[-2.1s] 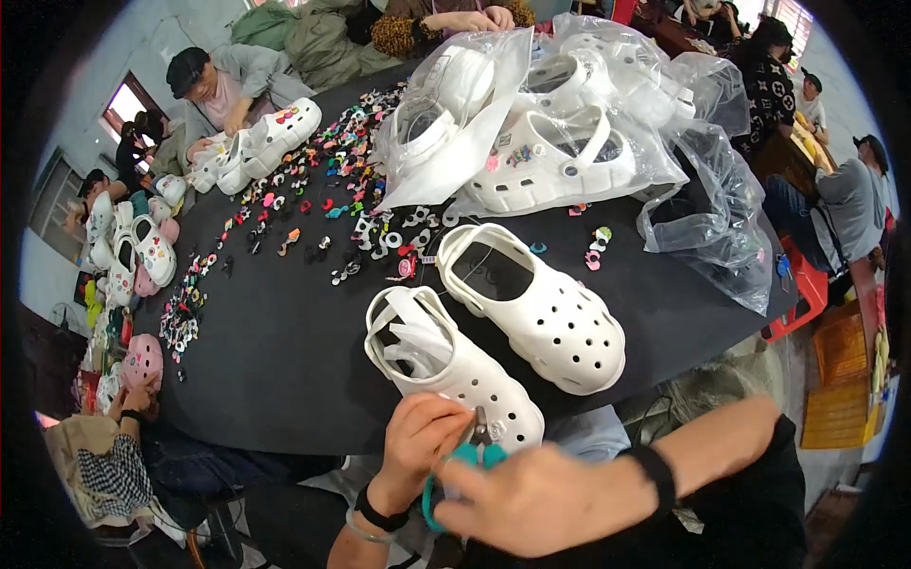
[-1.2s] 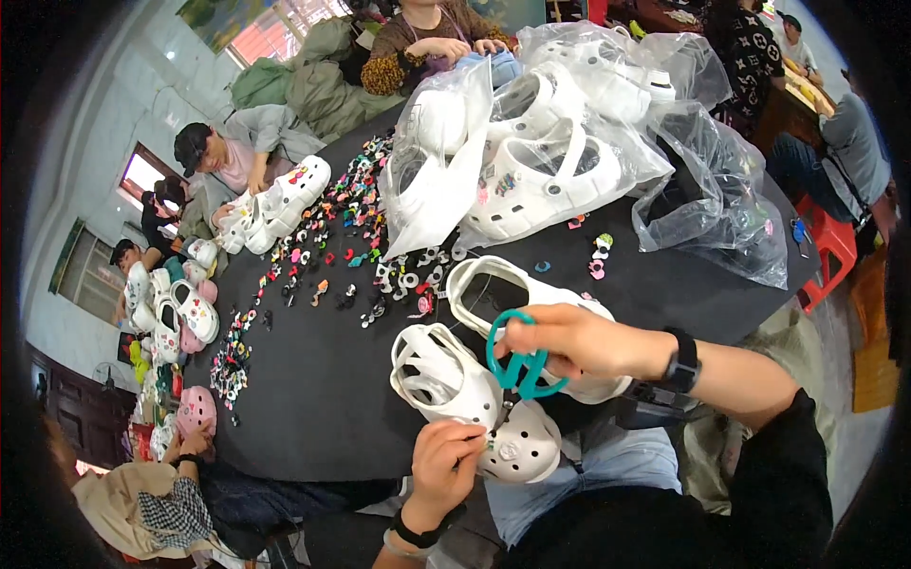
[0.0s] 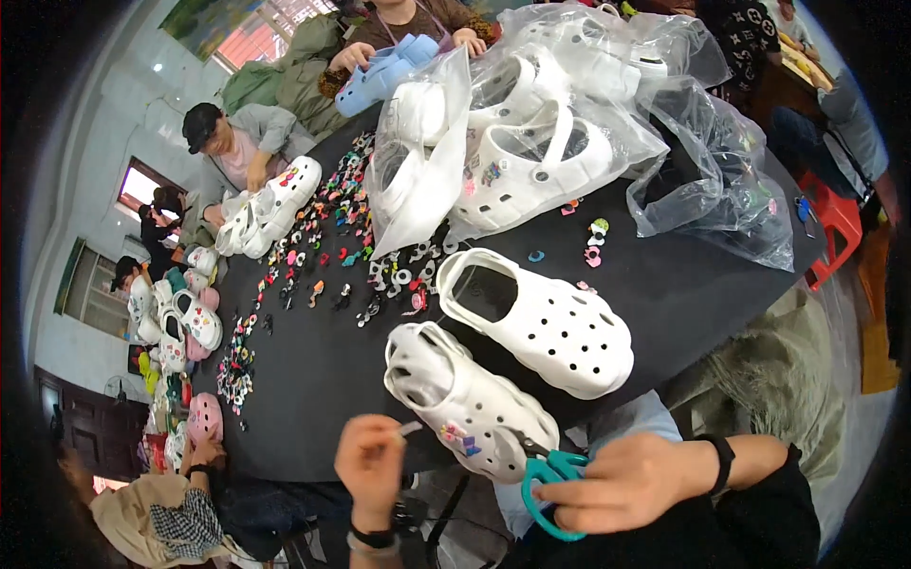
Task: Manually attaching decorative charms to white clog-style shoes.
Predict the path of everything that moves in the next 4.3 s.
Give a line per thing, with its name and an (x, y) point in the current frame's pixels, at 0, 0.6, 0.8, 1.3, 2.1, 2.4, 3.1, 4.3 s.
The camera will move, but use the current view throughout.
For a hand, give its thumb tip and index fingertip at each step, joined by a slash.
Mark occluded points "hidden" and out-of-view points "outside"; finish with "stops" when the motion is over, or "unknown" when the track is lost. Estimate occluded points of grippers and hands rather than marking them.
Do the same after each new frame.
teal-handled scissors: (549, 472) (565, 480) (566, 454) (554, 450) (486, 506) (493, 497) (464, 433) (520, 391)
white clog with paper stuffing: (470, 401) (470, 401) (470, 401) (470, 401) (454, 407) (443, 406) (436, 405) (423, 426)
pink and white flower charm: (451, 432) (451, 432) (451, 432) (455, 436) (461, 440) (459, 432) (466, 429) (334, 338)
left hand: (401, 434)/(391, 438) (346, 301)/(345, 291) (419, 404)/(398, 418) (484, 425)/(471, 438) (460, 442)/(461, 447) (459, 436)/(459, 442) (464, 435)/(466, 439) (327, 347)/(335, 362)
right hand: (582, 512)/(567, 507) (591, 526)/(592, 516) (594, 502)/(596, 488) (592, 484)/(582, 468) (508, 548)/(496, 544) (498, 535)/(484, 519) (470, 461)/(465, 449) (567, 309)/(568, 353)

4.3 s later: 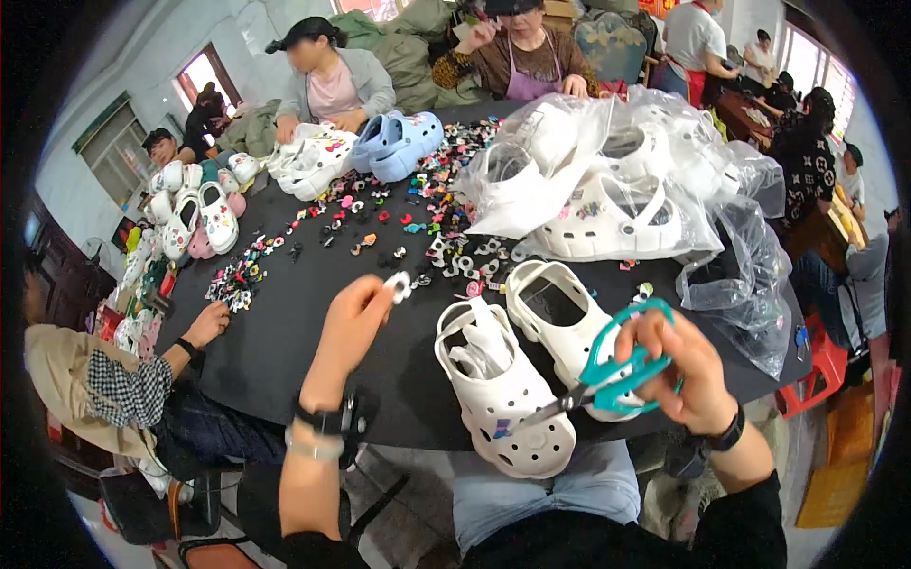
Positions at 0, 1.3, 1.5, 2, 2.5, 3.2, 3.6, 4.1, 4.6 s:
teal-handled scissors: (605, 377) (555, 477) (528, 493) (507, 500) (509, 489) (522, 385) (544, 364) (595, 352) (553, 445)
purple and blue butterfly charm: (503, 428) (503, 433) (503, 434) (507, 428) (503, 426) (492, 433) (491, 432) (479, 435) (491, 427)
left hand: (388, 292)/(386, 309) (507, 431)/(499, 430) (501, 433)/(497, 433) (503, 431)/(497, 433) (497, 431)/(493, 431) (482, 434)/(483, 430) (483, 430)/(482, 431) (465, 434)/(470, 439) (480, 426)/(482, 433)
right hand: (667, 320)/(651, 356) (565, 519)/(556, 512) (537, 543)/(535, 536) (508, 522)/(494, 507) (509, 532)/(503, 515) (500, 368)/(509, 373) (543, 312)/(537, 345) (611, 375)/(592, 365) (565, 485)/(554, 457)

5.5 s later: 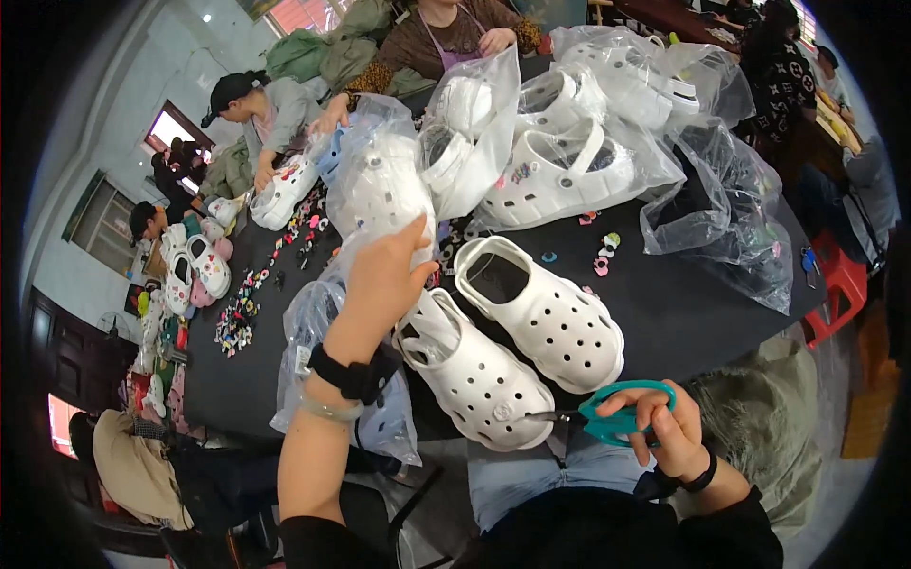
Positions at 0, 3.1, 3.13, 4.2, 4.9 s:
teal-handled scissors: (609, 414) (528, 457) (530, 456) (573, 347) (707, 288)
white clog with paper stuffing: (474, 373) (481, 366) (482, 365) (479, 352) (494, 359)
round white shoe charm: (503, 414) (505, 413) (506, 412) (505, 405) (485, 424)
left hand: (431, 259)/(426, 236) (520, 104)/(521, 95) (516, 104)/(516, 94) (454, 144)/(451, 135) (474, 431)/(468, 437)
right hand: (662, 404)/(641, 427) (536, 520)/(531, 502) (538, 518)/(533, 501) (594, 302)/(586, 332) (721, 298)/(715, 289)

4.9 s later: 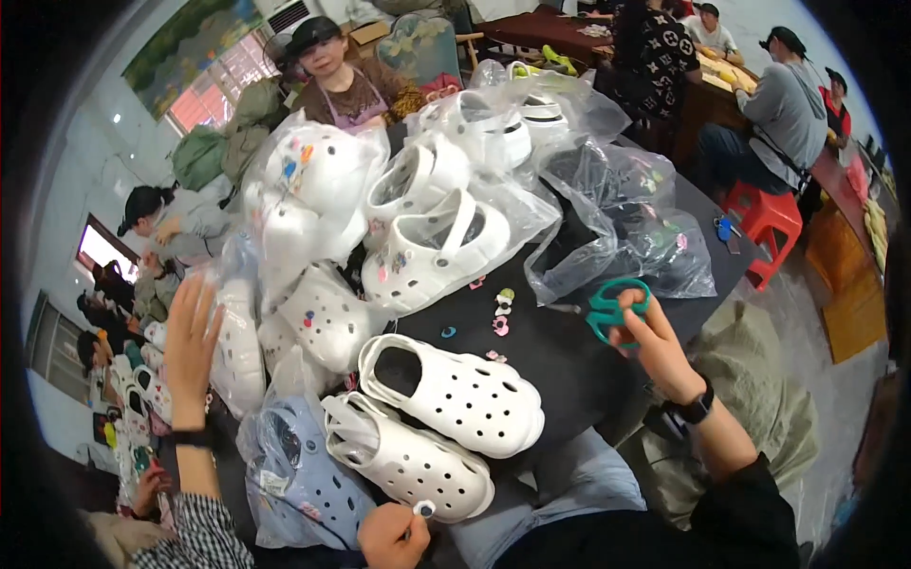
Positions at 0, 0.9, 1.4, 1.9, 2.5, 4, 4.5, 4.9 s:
teal-handled scissors: (609, 312) (589, 312) stops
white clog with paper stuffing: (408, 457) (408, 457) (409, 456) (395, 459) (395, 452) (399, 441) stops
bright pink shoe charm: (501, 326) (501, 326) (501, 326) (501, 326) (501, 326) (456, 465) (438, 505) (402, 465)
light pink shoe charm: (495, 356) (495, 356) (495, 356) (495, 356) (520, 343) hidden hidden (470, 471)
left hand: (420, 515)/(416, 522) (501, 494)/(511, 487) (487, 513)/(397, 485) (457, 538)/(400, 494) (450, 533)/(395, 487) (426, 505)/(393, 485) (440, 508)/(433, 502) (404, 466)/(398, 463)
right hand: (628, 315)/(620, 307) (532, 425)/(516, 412) (489, 409)/(479, 367) (517, 379)/(503, 359) (525, 356)/(518, 342) (476, 468)/(447, 458) (456, 511)/(437, 502) (483, 476)/(465, 464)

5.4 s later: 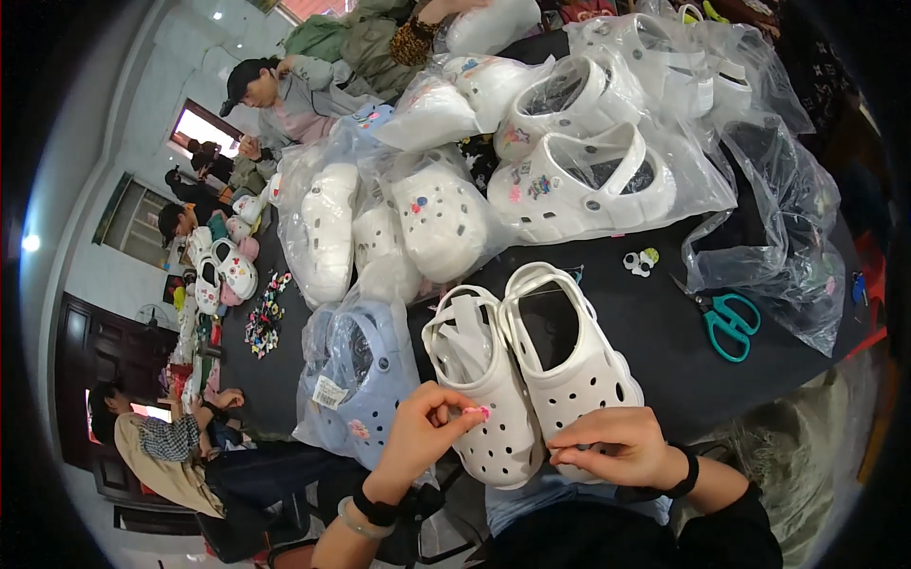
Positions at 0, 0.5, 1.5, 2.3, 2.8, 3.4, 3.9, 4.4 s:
white clog with paper stuffing: (481, 387) (478, 385) (483, 389) (485, 389) (483, 388) (484, 384) (478, 344) (469, 323)
light pink shoe charm: (554, 452) (574, 460) (602, 388) hidden hidden hidden hidden hidden
left hand: (478, 420)/(467, 409) (481, 415)/(441, 365) (487, 413)/(451, 359) (496, 410)/(446, 350) (497, 414)/(447, 352) (493, 413)/(442, 352) (494, 403)/(446, 343) (492, 399)/(444, 340)
right hand: (563, 460)/(552, 444) (578, 461)/(566, 445) (607, 399)/(589, 389) (577, 401)/(576, 393) (581, 400)/(587, 357) (577, 404)/(588, 380) (577, 398)/(581, 374) (564, 381)/(563, 350)

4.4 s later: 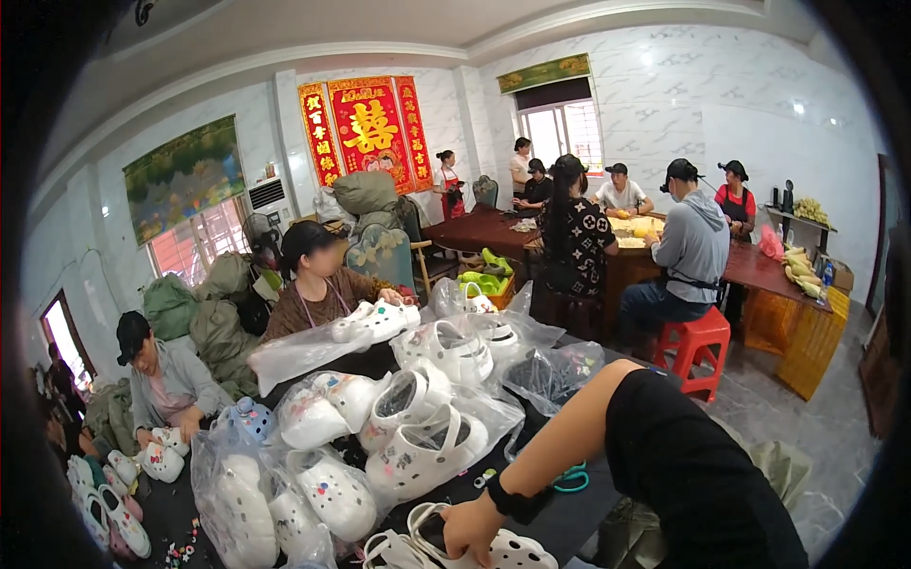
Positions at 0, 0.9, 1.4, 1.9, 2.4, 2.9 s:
white clog: (481, 543) (480, 543) (480, 545) (474, 545) (451, 538) (465, 541)
left hand: outside outside outside outside outside outside/(437, 556)
right hand: (480, 565)/(467, 548) (494, 563)/(480, 556) outside/(460, 557) (474, 565)/(462, 545) outside/(452, 565) outside/(467, 547)

